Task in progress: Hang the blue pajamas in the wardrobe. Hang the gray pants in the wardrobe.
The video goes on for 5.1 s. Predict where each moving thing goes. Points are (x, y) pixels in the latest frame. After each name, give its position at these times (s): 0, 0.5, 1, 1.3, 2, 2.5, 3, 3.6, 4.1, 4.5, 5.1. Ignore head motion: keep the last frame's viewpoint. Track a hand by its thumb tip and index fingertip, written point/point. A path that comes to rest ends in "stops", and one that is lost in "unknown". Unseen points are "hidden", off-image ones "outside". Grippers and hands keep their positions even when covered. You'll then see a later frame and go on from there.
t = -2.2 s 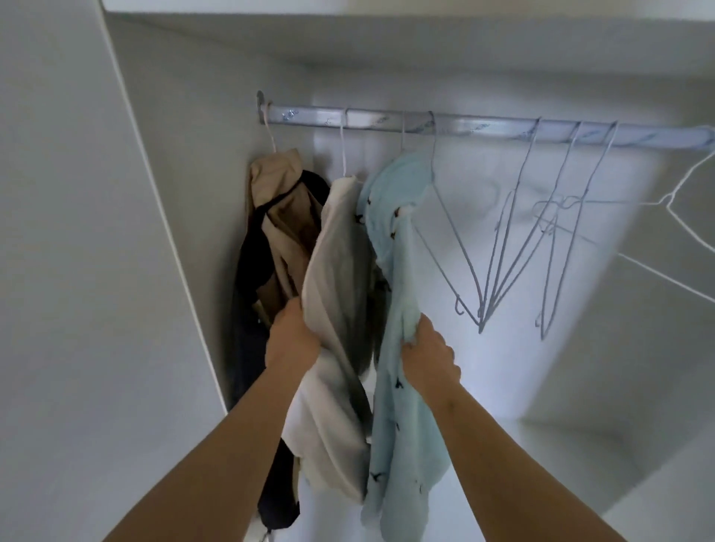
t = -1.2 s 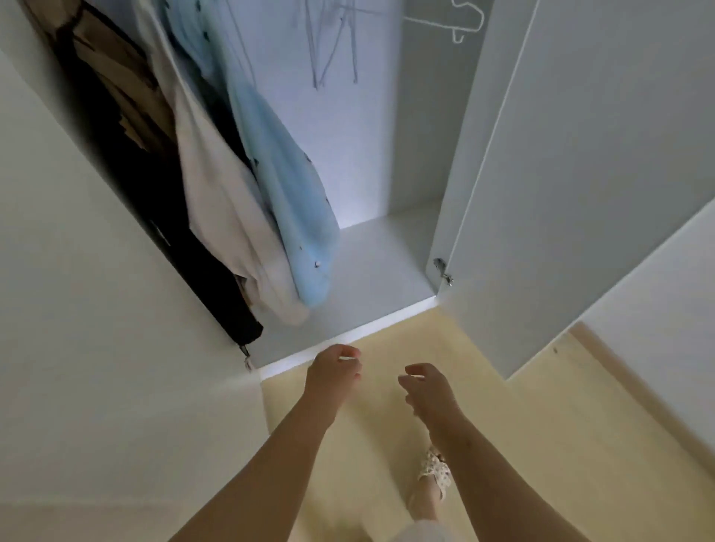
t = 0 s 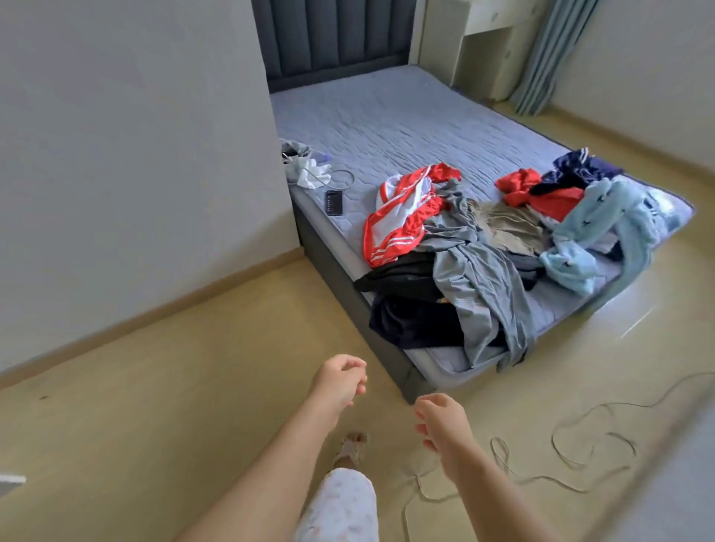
gray buttoned garment: (475, 279) (475, 279) (475, 279) (475, 279) (472, 264) (491, 230) (475, 234) (464, 243) (472, 251) (469, 227) (462, 220)
left hand: (355, 368)/(367, 365) (403, 253)/(412, 252) (455, 242)/(463, 240) (467, 250)/(469, 253) (465, 254)/(472, 256) (518, 218)/(528, 208) (477, 187)/(475, 187) (463, 160)/(470, 158) (480, 175)/(496, 163) (482, 164)/(476, 140) (456, 106)/(472, 99)
right hand: (420, 417)/(414, 428) (452, 290)/(455, 280) (508, 261)/(501, 267) (527, 258)/(519, 264) (515, 268)/(509, 272) (499, 224)/(495, 226) (512, 179)/(503, 187) (496, 180)/(497, 165) (499, 196)/(491, 178) (505, 143)/(507, 144) (485, 168)/(487, 174)

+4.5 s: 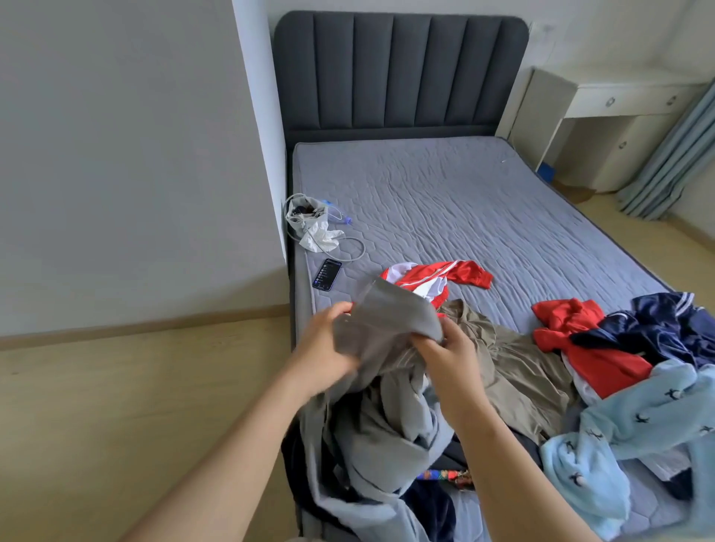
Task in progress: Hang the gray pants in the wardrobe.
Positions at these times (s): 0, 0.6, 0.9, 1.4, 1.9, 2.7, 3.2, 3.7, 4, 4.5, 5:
gray buttoned garment: (374, 408) (361, 398) (338, 290) (340, 350) (299, 416) outside hidden hidden hidden hidden hidden
left hand: (363, 355)/(366, 315) (310, 274)/(328, 274) (185, 114)/(219, 110) (260, 235)/(256, 234) (141, 338)/(135, 347) outside unknown
right hand: (411, 333)/(411, 336) (387, 351)/(386, 362) (401, 133)/(385, 141) (371, 251)/(398, 270) (305, 322)/(320, 339) outside unknown

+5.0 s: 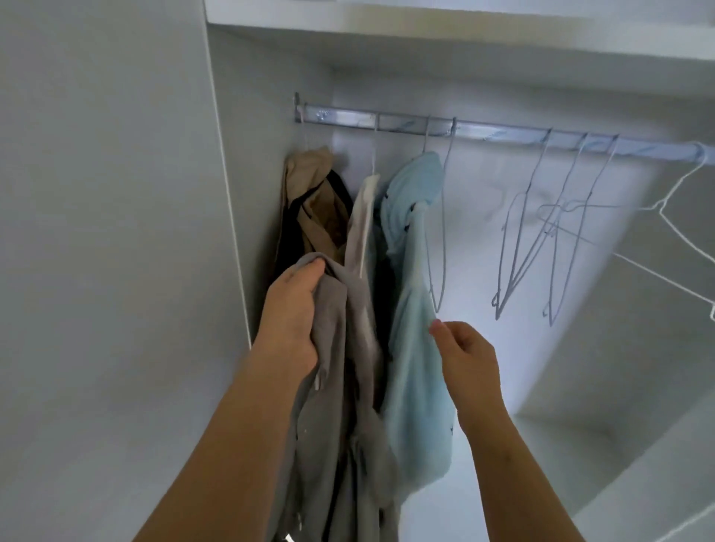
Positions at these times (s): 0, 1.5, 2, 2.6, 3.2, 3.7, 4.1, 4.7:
gray buttoned garment: (335, 408) (354, 398) outside outside outside outside outside outside
white wire hanger: (440, 229) (469, 255) (564, 391) outside outside outside outside outside
left hand: (321, 260)/(333, 265) (329, 260)/(338, 267) (368, 377)/(387, 402) (553, 500)/(590, 450) (614, 509)/(687, 532) (404, 364)/(408, 391) (519, 448)/(530, 474) outside
right hand: (435, 320)/(426, 328) (458, 311)/(447, 306) (561, 492)/(556, 505) outside outside outside outside outside

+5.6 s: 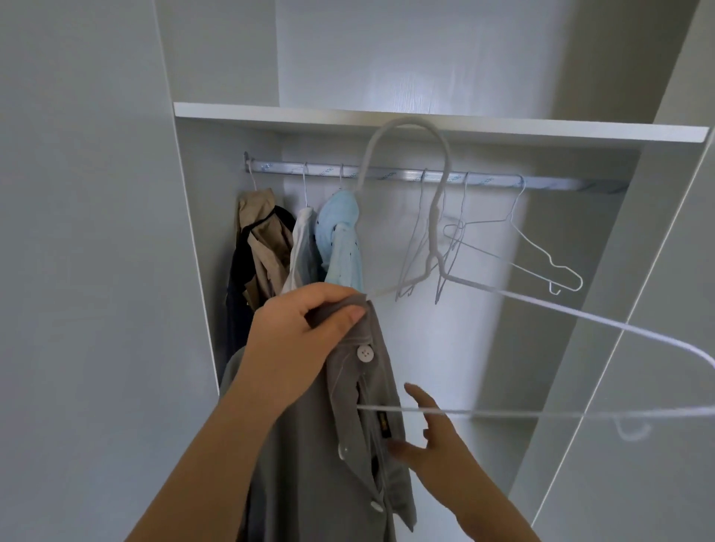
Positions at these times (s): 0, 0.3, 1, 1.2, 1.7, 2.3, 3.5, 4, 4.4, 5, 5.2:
gray buttoned garment: (330, 436) (312, 433) (323, 446) (317, 447) (337, 433) (329, 418) (324, 437) (350, 455) (384, 466) (397, 495) (385, 490)
white wire hanger: (447, 330) (387, 325) (315, 364) (305, 377) (303, 385) (295, 366) (296, 351) (362, 384) (389, 383) (418, 410) (419, 407)
left hand: (358, 304)/(370, 296) (306, 295)/(319, 284) (269, 357)/(263, 342) (242, 354)/(254, 353) (301, 336)/(317, 338) (287, 314)/(286, 336) (296, 307)/(291, 323) (313, 337)/(320, 320) (392, 439)/(394, 433) (412, 394)/(385, 406) (397, 388)/(367, 400)
right hand: (387, 431)/(392, 385) (373, 468)/(380, 472) (420, 410)/(448, 430) (426, 425)/(451, 445) (438, 395)/(447, 415) (435, 336)/(444, 355) (416, 320)/(412, 331) (425, 340)/(428, 390) (452, 339)/(449, 387) (424, 340)/(422, 387) (429, 336)/(430, 383)

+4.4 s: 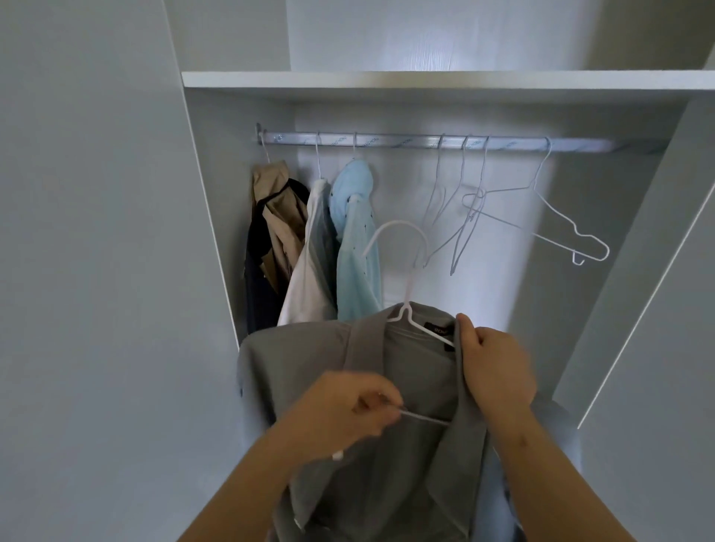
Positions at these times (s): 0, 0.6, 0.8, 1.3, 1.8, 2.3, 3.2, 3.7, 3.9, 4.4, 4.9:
light blue pajama top: (357, 257) (357, 257) (357, 257) (357, 257) (357, 257) (300, 234) (343, 217) (341, 207) (345, 211) (348, 214) (345, 235)
gray buttoned garment: (397, 430) (409, 457) (397, 452) (393, 413) (426, 414) (396, 360) (389, 237) (391, 250) (393, 247) (390, 251) (388, 266)
white wire hanger: (402, 352) (429, 378) (432, 376) (444, 367) (506, 375) (413, 314) (399, 181) (397, 192) stops
left hand: (404, 405)/(407, 399) (424, 363)/(398, 374) (410, 357)/(380, 368) (413, 343)/(403, 343) (385, 307)/(384, 315) (359, 267)/(364, 270) (343, 216)/(348, 212) (333, 227)/(350, 210) (337, 231)/(349, 210) (336, 247)/(336, 214) (317, 260)/(314, 244)
right hand: (467, 309)/(463, 356) (438, 310)/(435, 356) (443, 306)/(443, 353) (409, 316)/(409, 322) (498, 340)/(496, 352) (400, 292)/(403, 291) (388, 168)/(392, 162) (391, 185)/(397, 180) (387, 194)/(402, 179) (389, 227)/(390, 222) (392, 245)/(394, 243)

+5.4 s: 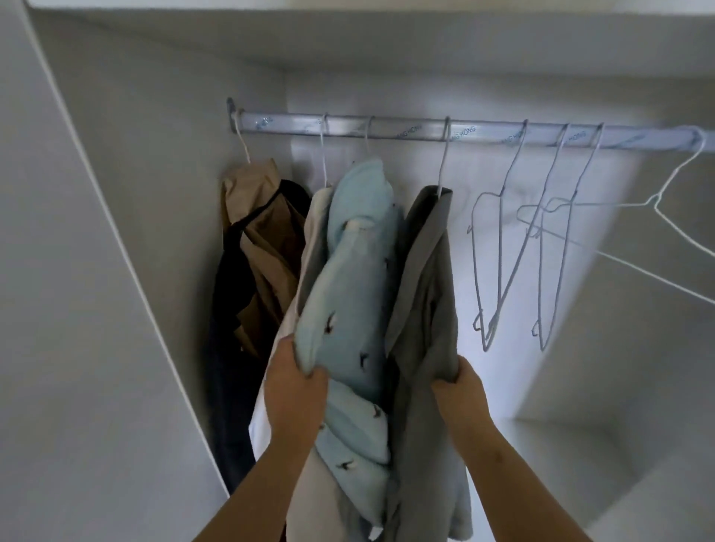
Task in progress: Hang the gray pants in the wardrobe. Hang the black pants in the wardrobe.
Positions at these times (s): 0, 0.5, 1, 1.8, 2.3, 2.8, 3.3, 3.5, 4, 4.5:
light blue pajama top: (349, 335) (332, 379) (381, 524) hidden hidden hidden hidden hidden hidden hidden
gray buttoned garment: (425, 374) (426, 417) (426, 417) hidden hidden hidden hidden hidden hidden hidden
left hand: (315, 364)/(307, 339) (339, 468)/(337, 394) outside unknown
right hand: (435, 384)/(432, 361) (426, 516)/(462, 476) outside unknown

